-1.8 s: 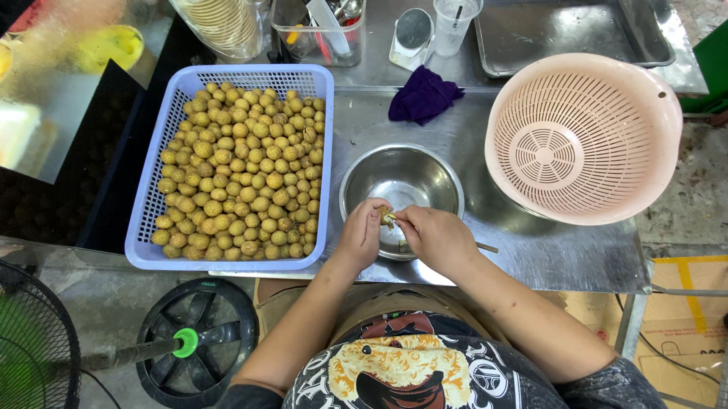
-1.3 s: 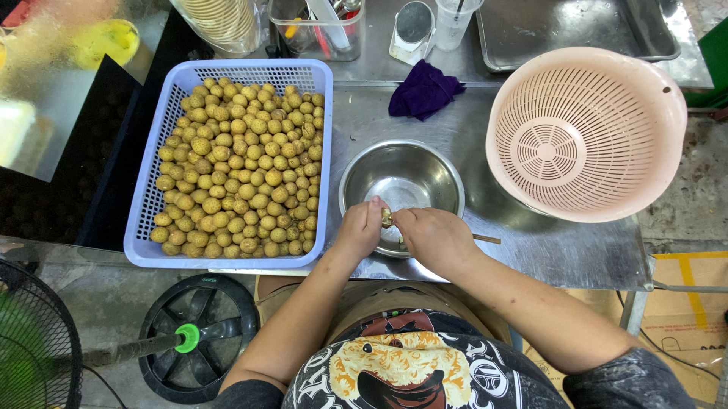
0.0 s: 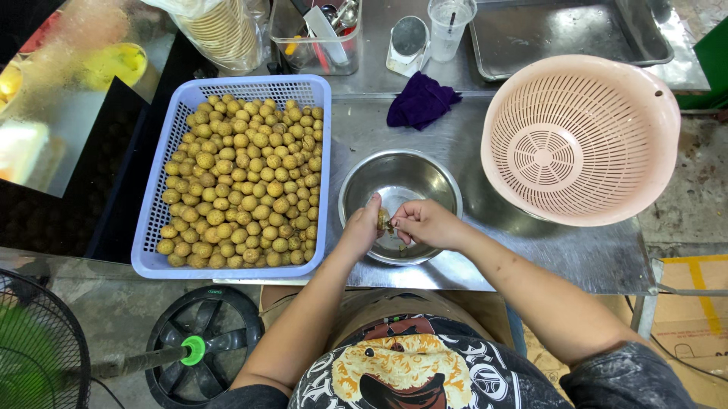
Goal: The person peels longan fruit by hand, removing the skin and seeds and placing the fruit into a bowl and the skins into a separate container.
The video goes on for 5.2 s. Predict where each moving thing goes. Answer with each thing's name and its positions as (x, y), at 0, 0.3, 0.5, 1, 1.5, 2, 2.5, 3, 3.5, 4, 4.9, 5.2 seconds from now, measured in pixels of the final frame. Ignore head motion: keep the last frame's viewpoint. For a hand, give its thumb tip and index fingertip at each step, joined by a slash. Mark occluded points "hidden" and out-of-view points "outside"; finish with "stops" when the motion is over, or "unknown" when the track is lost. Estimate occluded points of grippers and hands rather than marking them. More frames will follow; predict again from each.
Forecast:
slim metal pitting tool: (400, 225) (401, 223) (406, 219) (415, 210) (417, 227) (431, 198) (440, 221) (434, 224) (408, 213) (426, 208) (460, 180) (567, 150)
longan fruit: (382, 218) (383, 215) (375, 211) (389, 217) (400, 226) (388, 194) (397, 211) (403, 209) (389, 215) (411, 212) (432, 183) (541, 153)
left hand: (374, 194)/(384, 226) (375, 194)/(379, 225) (364, 192)/(370, 224) (390, 223)/(394, 210) (395, 230)/(404, 219) (386, 200)/(389, 181) (396, 223)/(397, 202) (399, 218)/(401, 203) (389, 219)/(390, 208) (399, 207)/(405, 203) (414, 213)/(414, 204) (294, 185)/(300, 178)
right hand: (394, 222)/(396, 231) (400, 220)/(397, 226) (409, 218)/(404, 226) (402, 221)/(401, 207) (409, 230)/(403, 220) (419, 198)/(417, 201) (409, 212)/(407, 196) (412, 208)/(409, 207) (407, 231)/(397, 201) (414, 218)/(412, 201) (429, 186)/(441, 173) (533, 162)/(560, 147)

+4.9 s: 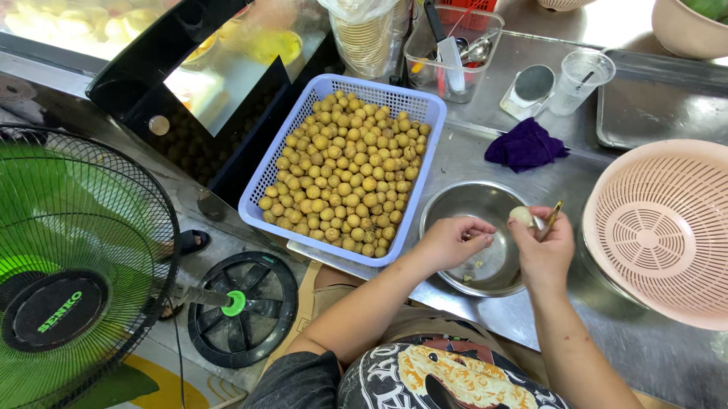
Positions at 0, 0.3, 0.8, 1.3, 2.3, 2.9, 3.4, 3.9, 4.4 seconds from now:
slim metal pitting tool: (549, 223) (677, 223) (538, 228) (484, 249) (575, 257) (553, 244) (504, 239) (484, 239) (489, 233)
longan fruit: (520, 217) (646, 219) (664, 259) stops
longan fruit: hidden hidden (358, 186) (363, 146) (507, 214) (463, 215) (460, 222) (458, 211) (457, 208)
left hand: (491, 241)/(491, 232) (381, 183)/(387, 179) (369, 189)/(358, 179) (366, 148)/(360, 148) (499, 210)/(516, 202) (458, 214)/(474, 212) (453, 220)/(464, 222) (451, 220)/(463, 201) (451, 219)/(455, 196)
right hand: (514, 219)/(531, 211) (632, 226)/(670, 218) (542, 237)/(537, 225) (476, 255)/(466, 229) (543, 244)/(538, 205) (491, 235)/(474, 202) (484, 228)/(469, 210) (482, 240)/(479, 225) (482, 232)/(481, 219)

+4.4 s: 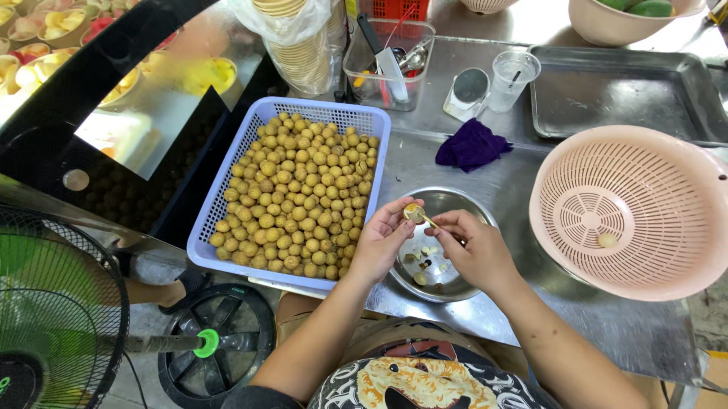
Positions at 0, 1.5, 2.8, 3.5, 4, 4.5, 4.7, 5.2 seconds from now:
slim metal pitting tool: (446, 233) (478, 247) (440, 248) (443, 231) (460, 223) (461, 231) (458, 232) (465, 232)
longan fruit: (414, 212) (414, 234) (420, 231) (430, 227) (433, 225) (438, 231) (434, 228) (445, 229)
left hand: (409, 223)/(411, 201) (408, 210)/(421, 240) (409, 213)/(408, 245) (421, 235)/(429, 218) (417, 222)/(430, 218) (430, 224)/(436, 219) (431, 213)/(440, 215) (432, 224)/(444, 224)
right hand: (439, 233)/(437, 220) (430, 242)/(436, 236) (438, 242)/(434, 247) (431, 231)/(430, 225) (449, 220)/(446, 219) (438, 245)/(445, 219) (437, 239)/(443, 217) (449, 240)/(447, 222)

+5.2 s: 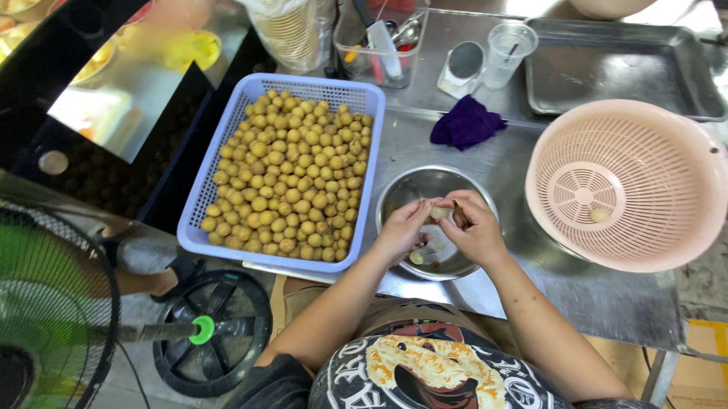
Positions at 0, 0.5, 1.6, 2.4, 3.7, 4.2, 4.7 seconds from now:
slim metal pitting tool: (458, 214) (461, 216) (449, 231) (475, 220) (487, 228) (455, 207) (441, 220)
longan fruit: (440, 210) (436, 211) (588, 215) stops
longan fruit: hidden hidden (395, 197) (425, 202) (415, 215) (417, 217) (417, 205)
left hand: (425, 207)/(437, 207) (422, 197)/(432, 201) (381, 196)/(396, 187) (414, 203)/(423, 191) (410, 198)/(434, 205) (413, 205)/(431, 208) (409, 210)/(415, 199)
right hand: (442, 222)/(440, 204) (437, 224)/(440, 206) (430, 230)/(419, 206) (443, 216)/(433, 194) (441, 225)/(421, 204) (451, 204)/(446, 191) (430, 219)/(430, 211)

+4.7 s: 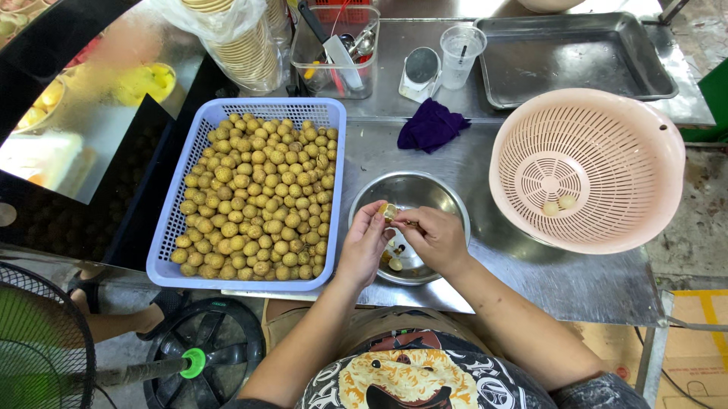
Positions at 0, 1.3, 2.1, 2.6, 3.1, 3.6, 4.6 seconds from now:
slim metal pitting tool: (409, 225) (409, 216) (454, 239) (437, 231) (460, 235) (459, 230) (407, 230)
longan fruit: (388, 211) (387, 203) (399, 214) (393, 217) (395, 224) stops
left hand: (379, 217)/(386, 206) (386, 216)/(383, 198) (396, 209)/(398, 211) (387, 213)/(392, 207) (390, 209)/(388, 221) (388, 207)/(396, 232) (381, 209)/(397, 227)
right hand: (399, 225)/(398, 217) (412, 222)/(406, 212) (407, 225)/(414, 221) (405, 225)/(411, 219) (412, 231)/(421, 229) (410, 232)/(417, 228) (406, 229)/(403, 238)

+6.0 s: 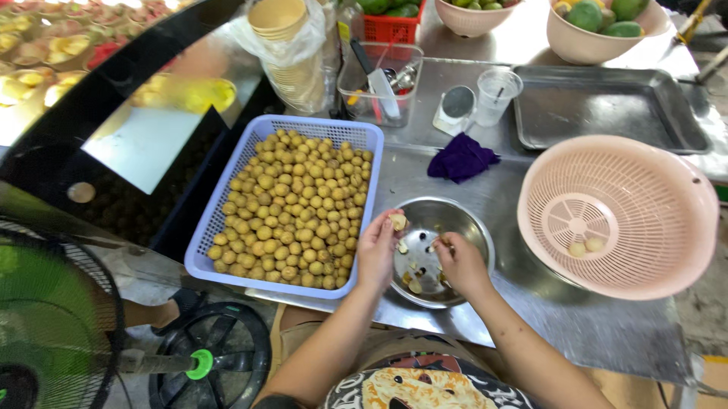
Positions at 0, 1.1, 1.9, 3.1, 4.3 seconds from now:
slim metal pitting tool: (444, 245) (458, 242) (605, 231) (492, 270) (490, 267)
longan fruit: (397, 222) (424, 246) (585, 229) (588, 223) (588, 223)
left hand: (386, 221)/(395, 212) (429, 246)/(432, 238) (319, 208)/(325, 200) (406, 238)/(421, 231) (410, 241)/(424, 235)
right hand: (437, 245)/(439, 242) (438, 252)/(439, 239) (581, 229)/(584, 221) (442, 263)/(430, 229) (436, 255)/(426, 234)

